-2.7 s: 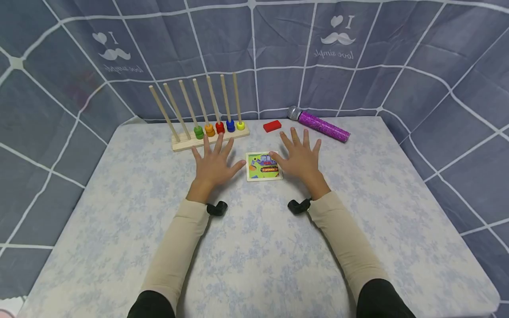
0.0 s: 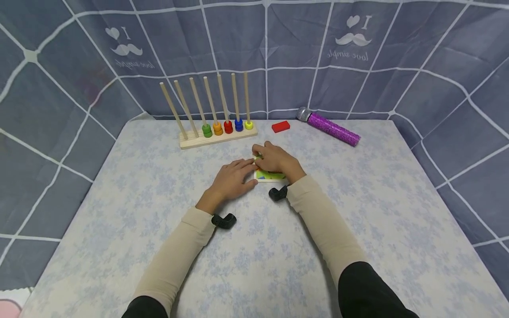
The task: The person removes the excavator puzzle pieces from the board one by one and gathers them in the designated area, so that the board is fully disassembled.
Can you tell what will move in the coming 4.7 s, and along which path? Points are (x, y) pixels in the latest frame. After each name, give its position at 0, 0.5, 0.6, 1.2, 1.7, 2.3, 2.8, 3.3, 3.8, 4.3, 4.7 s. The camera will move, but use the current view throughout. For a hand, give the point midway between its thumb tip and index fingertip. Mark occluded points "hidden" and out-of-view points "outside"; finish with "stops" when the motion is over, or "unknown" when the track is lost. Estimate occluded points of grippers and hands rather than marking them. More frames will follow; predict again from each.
green corner puzzle piece with dark mark: (258, 159) (258, 159) (258, 159) hidden hidden hidden (261, 154) (263, 158) (302, 150) (306, 155) (306, 155)
right hand: (254, 158) (254, 158) (254, 158) (252, 158) (252, 158) (252, 154) (256, 156) (257, 157) (298, 150) (304, 156) (304, 155)

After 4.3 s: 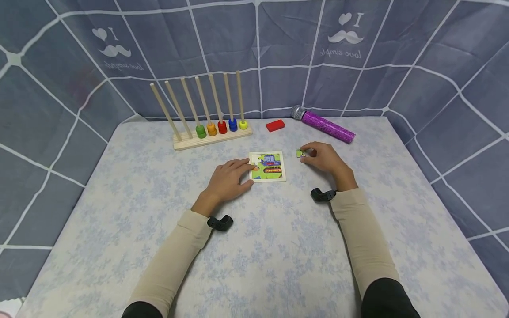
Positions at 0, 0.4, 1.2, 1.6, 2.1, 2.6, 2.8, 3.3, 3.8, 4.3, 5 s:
green and blue edge puzzle piece: (267, 158) (267, 158) (267, 158) (263, 158) (264, 157) (265, 159) (265, 158) (265, 157) (265, 157) (302, 146) (314, 153)
right hand: (299, 155) (299, 155) (258, 158) (258, 159) (257, 159) (261, 156) (261, 156) (264, 154) (265, 154) (305, 145) (319, 152)

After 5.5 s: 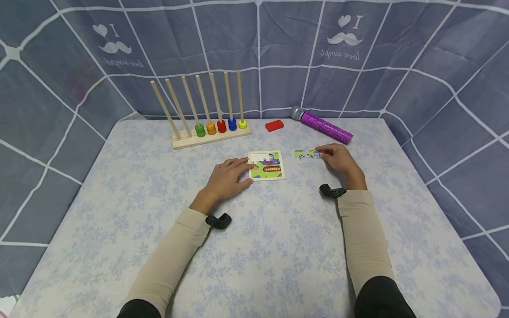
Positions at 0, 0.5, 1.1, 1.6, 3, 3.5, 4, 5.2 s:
green and blue corner puzzle piece: (276, 156) (276, 156) (276, 156) (276, 156) (278, 156) (277, 152) (327, 141) (331, 153)
right hand: (317, 152) (318, 152) (319, 150) (279, 152) (268, 157) (270, 152) (323, 141) (330, 151)

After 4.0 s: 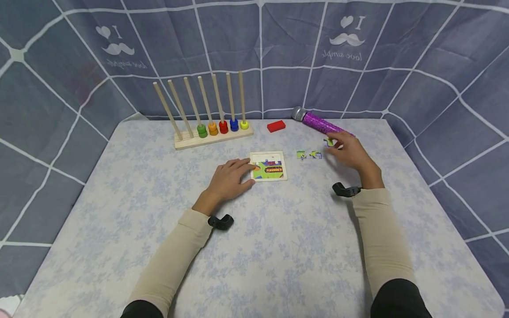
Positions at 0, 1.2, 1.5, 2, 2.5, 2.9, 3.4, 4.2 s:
green and blue corner puzzle piece: (329, 142) (333, 154) stops
right hand: (325, 142) (332, 152) (332, 152) (332, 152) (319, 143) (267, 156) (256, 165) (256, 165)

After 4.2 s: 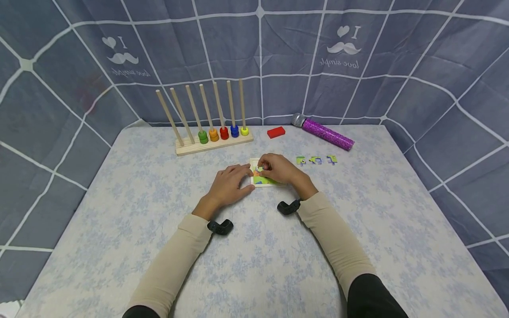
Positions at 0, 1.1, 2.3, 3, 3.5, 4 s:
green and orange puzzle piece: (258, 171) (259, 171) (303, 173) stops
right hand: (256, 170) (259, 169) (304, 171) (305, 171) (304, 168) (277, 167)

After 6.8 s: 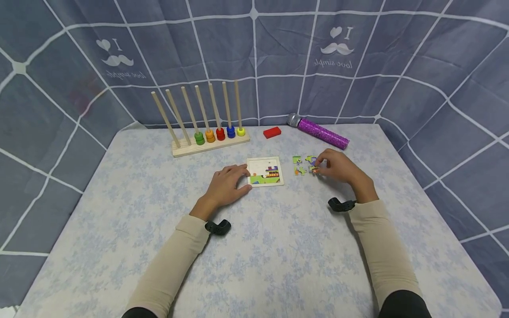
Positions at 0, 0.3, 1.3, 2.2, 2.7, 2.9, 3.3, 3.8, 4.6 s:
red and purple edge puzzle piece: (274, 170) (274, 170) (274, 170) (273, 170) (272, 169) (272, 168) (281, 164) (334, 169) (330, 169)
right hand: (313, 169) (315, 173) (314, 168) (273, 170) (272, 170) (272, 170) (284, 165) (335, 170) (332, 170)

